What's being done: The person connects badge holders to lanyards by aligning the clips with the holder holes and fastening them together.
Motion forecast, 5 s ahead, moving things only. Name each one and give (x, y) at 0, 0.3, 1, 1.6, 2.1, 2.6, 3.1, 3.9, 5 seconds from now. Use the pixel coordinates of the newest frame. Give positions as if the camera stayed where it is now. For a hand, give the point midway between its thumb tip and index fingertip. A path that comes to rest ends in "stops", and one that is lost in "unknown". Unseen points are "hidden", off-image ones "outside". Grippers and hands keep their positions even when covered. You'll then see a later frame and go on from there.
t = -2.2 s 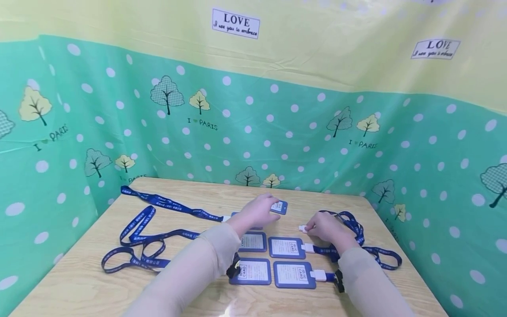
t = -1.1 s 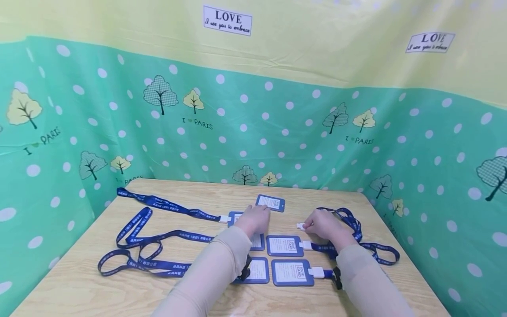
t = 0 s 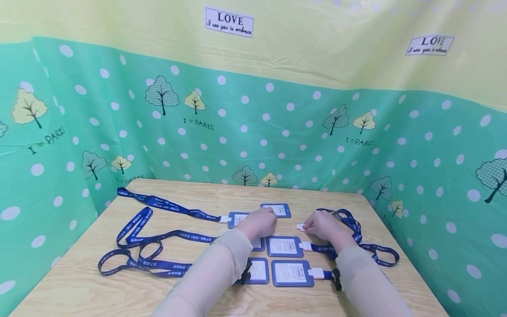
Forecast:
blue badge holder with white card: (276, 210) (276, 215) (279, 221) (280, 222) (280, 225) stops

